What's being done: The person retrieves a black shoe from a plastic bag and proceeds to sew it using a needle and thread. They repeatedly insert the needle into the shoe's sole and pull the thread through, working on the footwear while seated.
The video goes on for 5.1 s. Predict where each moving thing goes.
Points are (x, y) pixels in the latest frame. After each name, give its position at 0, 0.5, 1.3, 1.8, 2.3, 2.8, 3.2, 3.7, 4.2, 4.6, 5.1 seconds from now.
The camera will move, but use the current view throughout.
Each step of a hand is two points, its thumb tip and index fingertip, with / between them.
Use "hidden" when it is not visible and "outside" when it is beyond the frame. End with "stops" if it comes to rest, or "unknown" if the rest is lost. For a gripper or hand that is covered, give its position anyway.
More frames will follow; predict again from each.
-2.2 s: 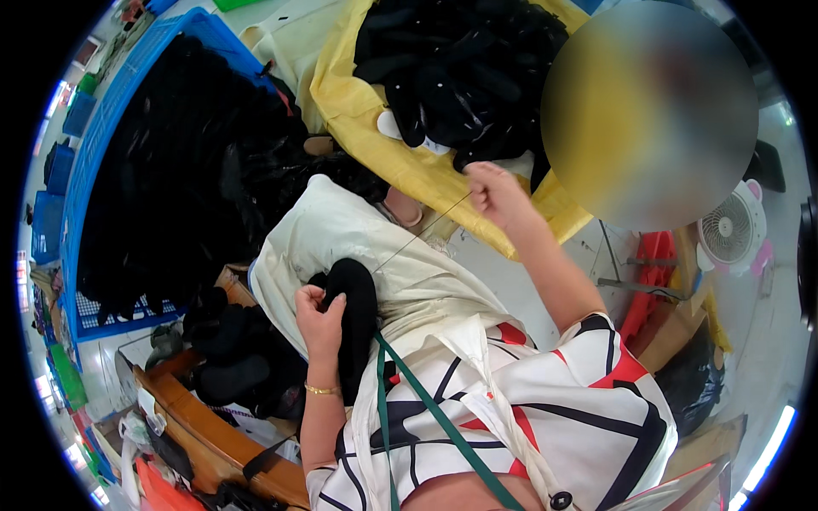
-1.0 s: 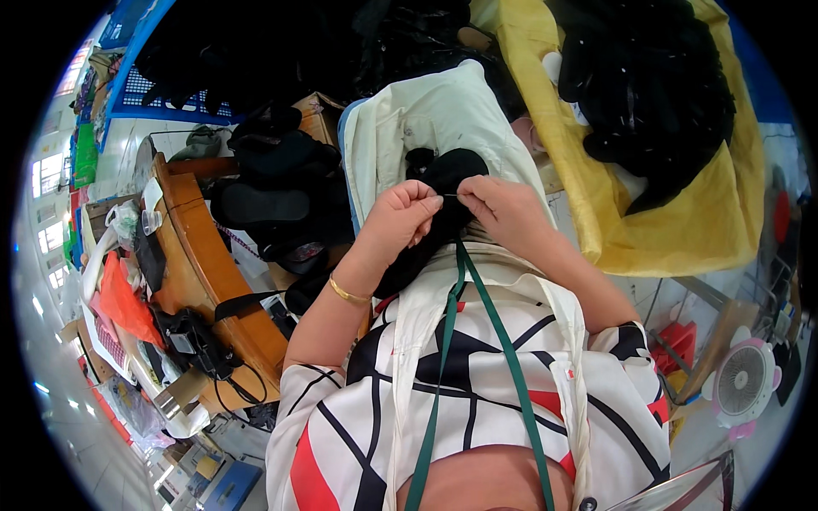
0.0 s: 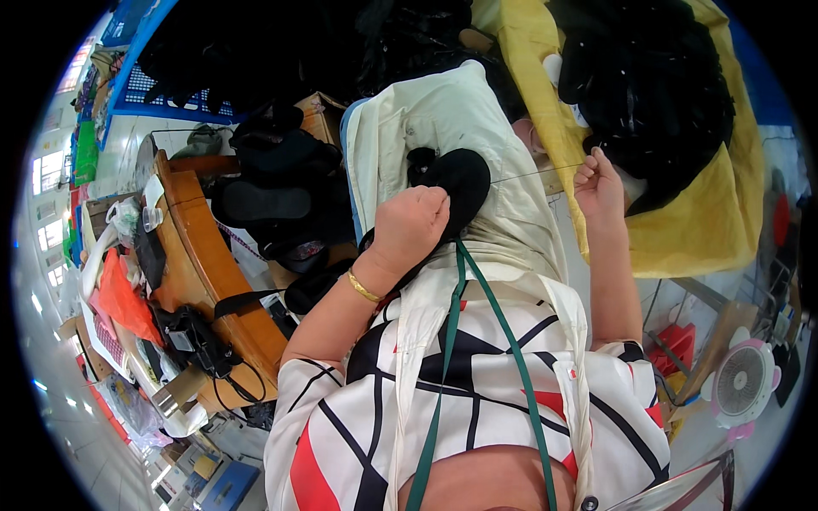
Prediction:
black cloth shoe: (441, 211) (438, 211) (425, 221) (430, 217) (430, 217) (430, 217) (450, 199) (444, 199) (451, 203) hidden hidden
needle with black thread: (591, 158) (612, 125) (467, 155) (497, 144) (497, 144) (497, 144) (498, 168) (573, 145) (539, 150) (509, 155) (470, 163)
small metal thread snips: (458, 238) (458, 238) (458, 238) (477, 227) (460, 183) (456, 195) (465, 233) stops
left hand: (446, 201)/(443, 200) (444, 185)/(441, 184) (433, 170)/(430, 171) (438, 166)/(436, 167) (440, 172)/(438, 174) (438, 169)/(436, 171) (452, 216)/(450, 207) (448, 225)/(445, 214) (451, 223)/(447, 222) (426, 160)/(412, 149) (408, 166)/(403, 170)
right hand: (597, 148)/(595, 153) (622, 121)/(616, 123) (462, 192)/(474, 183) (488, 228)/(481, 213) (461, 190)/(474, 182) (455, 206)/(470, 196) (490, 198)/(495, 189) (582, 149)/(574, 145) (521, 178)/(523, 179) (623, 142)/(609, 140) (448, 172)/(447, 174)

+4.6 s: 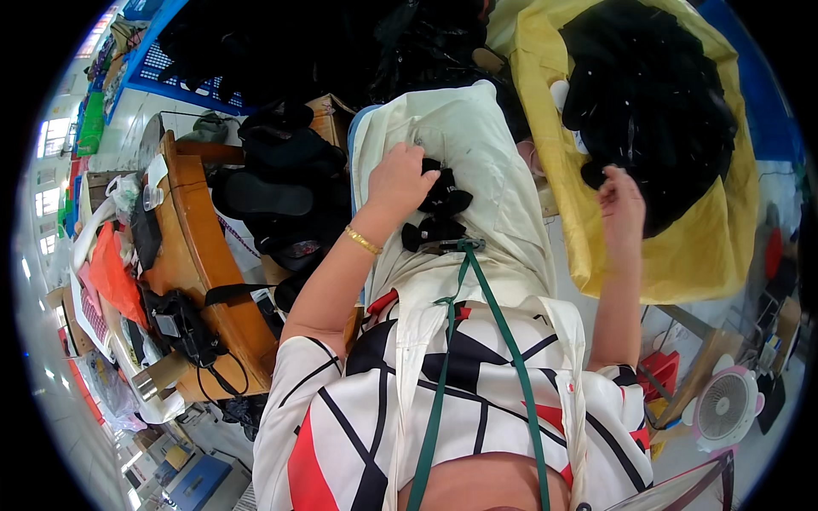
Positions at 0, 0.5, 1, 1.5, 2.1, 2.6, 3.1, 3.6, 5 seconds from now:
needle with black thread: (510, 174) (473, 178) (455, 190) (446, 225) (481, 184) (494, 180) (458, 230) (455, 236) (443, 236)
small black fabric bow: (435, 172) (435, 183) (433, 208) (432, 235) (454, 234) (470, 225) (452, 240) stops
left hand: (430, 171)/(417, 160) (413, 176)/(408, 179) (422, 218)/(424, 205) (419, 235)/(421, 218) (444, 239)/(449, 225) (462, 226)/(469, 214) (442, 240)/(445, 223) (443, 246)/(444, 229) (449, 252)/(446, 245)
right hand: (620, 170)/(607, 167) (451, 185)/(449, 187) (446, 210)/(442, 203) (458, 228)/(455, 227) (507, 208)/(494, 182) (512, 198)/(504, 183) (479, 234)/(468, 230) (471, 239)/(462, 235) (445, 250)/(444, 250)

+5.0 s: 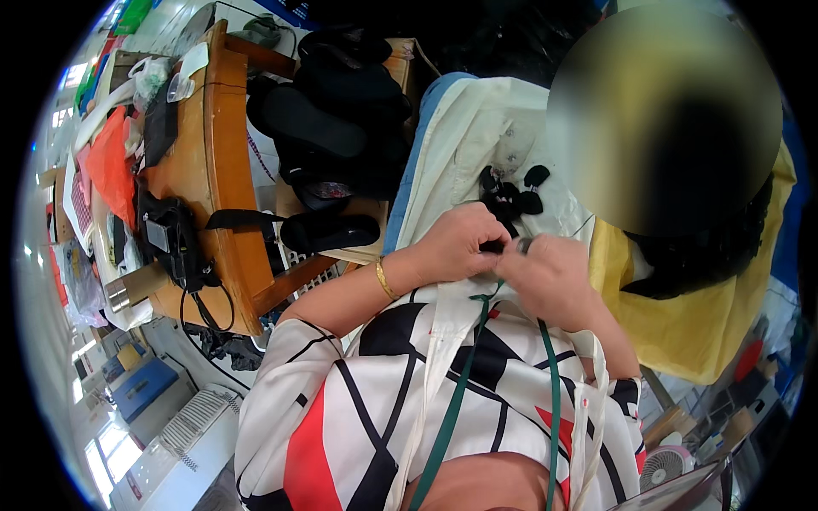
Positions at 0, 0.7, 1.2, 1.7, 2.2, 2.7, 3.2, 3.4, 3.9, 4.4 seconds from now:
black cloth shoe: (330, 231) (330, 231) (331, 232) (342, 241) (444, 204) (445, 200) (442, 187) stops
needle with black thread: (514, 248) (546, 190) (510, 193) (524, 181) (575, 195) (520, 183) (480, 173) (481, 199) (470, 197) (468, 198)
small black fabric bow: (504, 247) (510, 208) (481, 217) (515, 197) (550, 176) (505, 169) hidden hidden hidden hidden
left hand: (502, 258)/(502, 249) (493, 225)/(487, 215) (333, 208)/(334, 224) (329, 230)/(330, 223) (426, 246)/(429, 232) (447, 237)/(449, 206) (456, 205)/(457, 185) (456, 193)/(461, 180) stops
right hand: (510, 262)/(510, 263) (563, 204)/(564, 191) (518, 203)/(521, 200) (519, 206)/(518, 204) (578, 199)/(571, 197) (527, 187)/(521, 186) (475, 198)/(474, 195) (484, 220)/(481, 214) stops

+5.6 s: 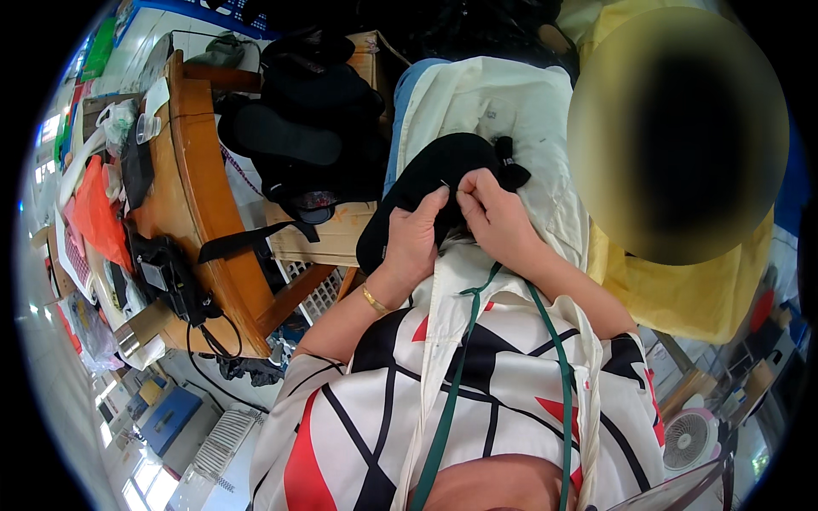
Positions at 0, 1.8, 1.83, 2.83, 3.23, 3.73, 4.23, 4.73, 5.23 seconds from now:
black cloth shoe: (419, 185) (488, 156) (487, 156) (484, 149) stops
needle with black thread: (449, 185) (604, 191) (593, 192) (496, 198) (496, 198) (498, 202) (500, 202) (499, 201) (501, 208)
small black fabric bow: hidden (476, 199) (474, 199) (482, 202) (483, 202) (504, 202) (507, 205) (506, 203) (501, 202)
left hand: (442, 189)/(450, 182) (484, 199)/(478, 192) (482, 196)/(478, 192) (474, 185)/(481, 194) (475, 183)/(482, 192) (496, 209)/(496, 200) (500, 210)/(500, 203) stops
right hand: (463, 196)/(463, 189) (633, 182)/(630, 177) (618, 181)/(614, 176) (513, 210)/(507, 200) (513, 210)/(508, 200) (508, 214)/(505, 212) (512, 217)/(508, 213) (509, 216)/(507, 214) (513, 209)/(500, 185)

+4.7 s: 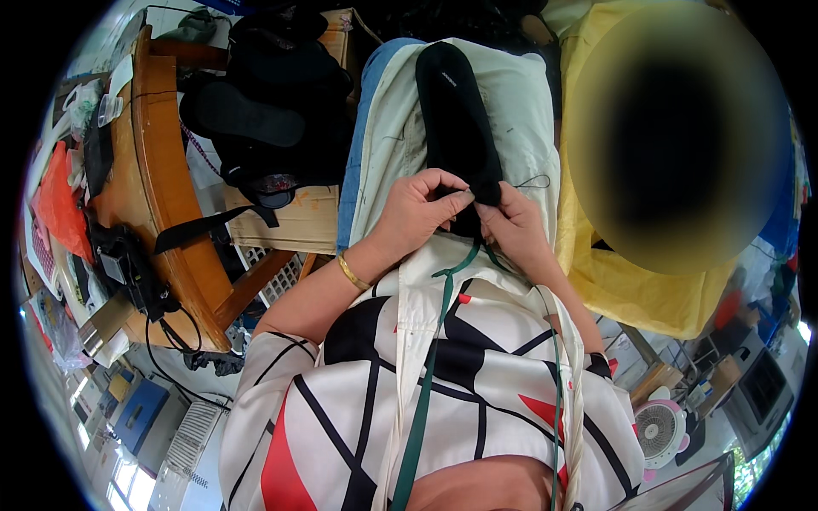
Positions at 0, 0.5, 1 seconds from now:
black cloth shoe: (459, 130) (457, 129) (445, 140)
needle with black thread: (469, 190) (470, 198) (440, 180)
small black fabric bow: (476, 193) (471, 191) (449, 186)
left hand: (468, 198)/(467, 194) (469, 205)/(468, 198) (438, 194)/(437, 186)
right hand: (478, 206)/(476, 203) (484, 200)/(471, 174) (458, 180)/(454, 174)

